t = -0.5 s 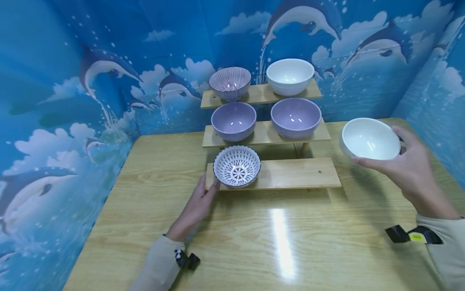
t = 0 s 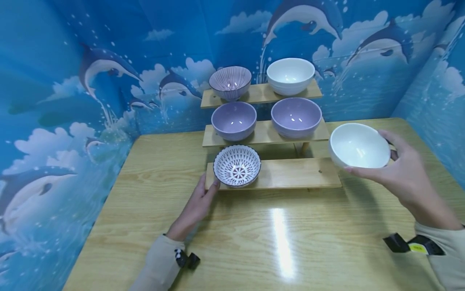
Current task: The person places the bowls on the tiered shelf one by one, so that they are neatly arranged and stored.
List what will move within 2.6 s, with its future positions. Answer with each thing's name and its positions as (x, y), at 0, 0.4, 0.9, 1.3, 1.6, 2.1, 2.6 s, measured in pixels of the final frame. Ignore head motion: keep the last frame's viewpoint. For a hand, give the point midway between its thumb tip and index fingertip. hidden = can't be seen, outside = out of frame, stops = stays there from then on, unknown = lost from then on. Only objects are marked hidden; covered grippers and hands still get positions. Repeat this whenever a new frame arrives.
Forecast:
plain white ceramic bowl: (359, 149) (344, 155) (325, 161) (312, 164) (307, 165) (302, 166) (300, 166)
right hand: (363, 148) (348, 154) (329, 159) (314, 163) (308, 164) (303, 165) (302, 165)

